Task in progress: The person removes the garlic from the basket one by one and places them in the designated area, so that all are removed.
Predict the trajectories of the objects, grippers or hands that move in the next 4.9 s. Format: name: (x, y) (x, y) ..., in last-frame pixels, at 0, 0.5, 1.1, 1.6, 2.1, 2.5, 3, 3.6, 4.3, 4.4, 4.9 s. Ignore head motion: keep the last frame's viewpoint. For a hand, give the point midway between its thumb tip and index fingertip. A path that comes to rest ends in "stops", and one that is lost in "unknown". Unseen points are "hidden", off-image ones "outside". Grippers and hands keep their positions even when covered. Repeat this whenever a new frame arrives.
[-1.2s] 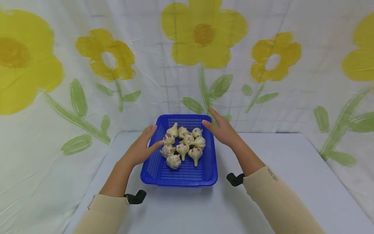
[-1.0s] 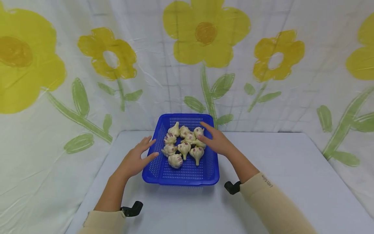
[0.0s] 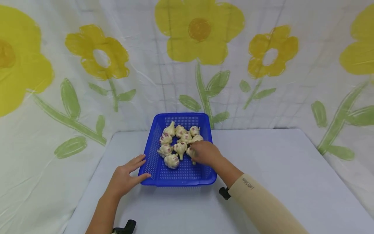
white garlic bulb: (192, 153) (191, 155) (189, 156) (188, 157) (186, 155) (185, 153) (186, 151) (184, 150) (186, 147) (187, 146) (195, 135)
right hand: (189, 155) (191, 157) (189, 158) (186, 159) (183, 156) (182, 154) (183, 150) (182, 149) (184, 146) (185, 145) (195, 134)

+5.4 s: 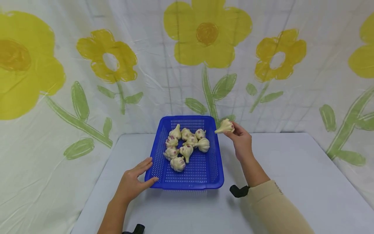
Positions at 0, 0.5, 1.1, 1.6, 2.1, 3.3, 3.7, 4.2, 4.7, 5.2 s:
white garlic bulb: (226, 127) (240, 139) (237, 140) stops
right hand: (226, 126) (239, 139) (238, 139) (239, 138) (239, 137) (241, 137) (245, 126) (221, 114) (198, 132) (191, 139)

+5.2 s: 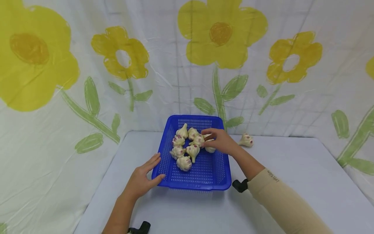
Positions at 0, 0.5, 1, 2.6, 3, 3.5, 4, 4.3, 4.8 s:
white garlic bulb: (184, 163) (184, 163) (184, 163) (183, 164) (181, 161) (179, 156) (183, 147) (192, 139) (221, 125)
right hand: (199, 138) (191, 129) (180, 144) (180, 163) (178, 160) (176, 154) (182, 146) (192, 137) (220, 124)

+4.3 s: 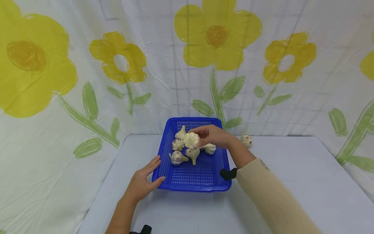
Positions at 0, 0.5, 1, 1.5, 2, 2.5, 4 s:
white garlic bulb: (192, 140) (220, 126) (249, 129) (261, 138) (261, 144) stops
right hand: (191, 139) (219, 125) (247, 128) (260, 138) (261, 144) stops

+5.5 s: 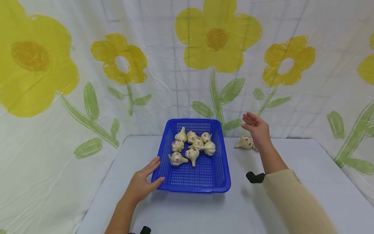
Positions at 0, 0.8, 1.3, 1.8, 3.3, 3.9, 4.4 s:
white garlic bulb: (176, 159) (176, 159) (176, 159) (176, 159) (177, 159) (174, 156) (173, 151)
right hand: (243, 118) (190, 118) (181, 126) (173, 140) (173, 161) (171, 155) (171, 150)

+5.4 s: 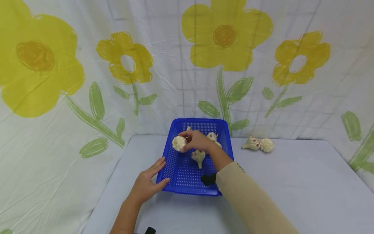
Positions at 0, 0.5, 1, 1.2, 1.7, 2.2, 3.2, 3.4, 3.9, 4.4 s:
white garlic bulb: (179, 144) (188, 135) (205, 123) (213, 120) (243, 118) (269, 126) (285, 144) (284, 146) (282, 146) (280, 145)
right hand: (177, 143) (187, 134) (204, 123) (212, 120) (242, 117) (268, 125) (284, 144) (283, 145) (280, 146) (279, 145)

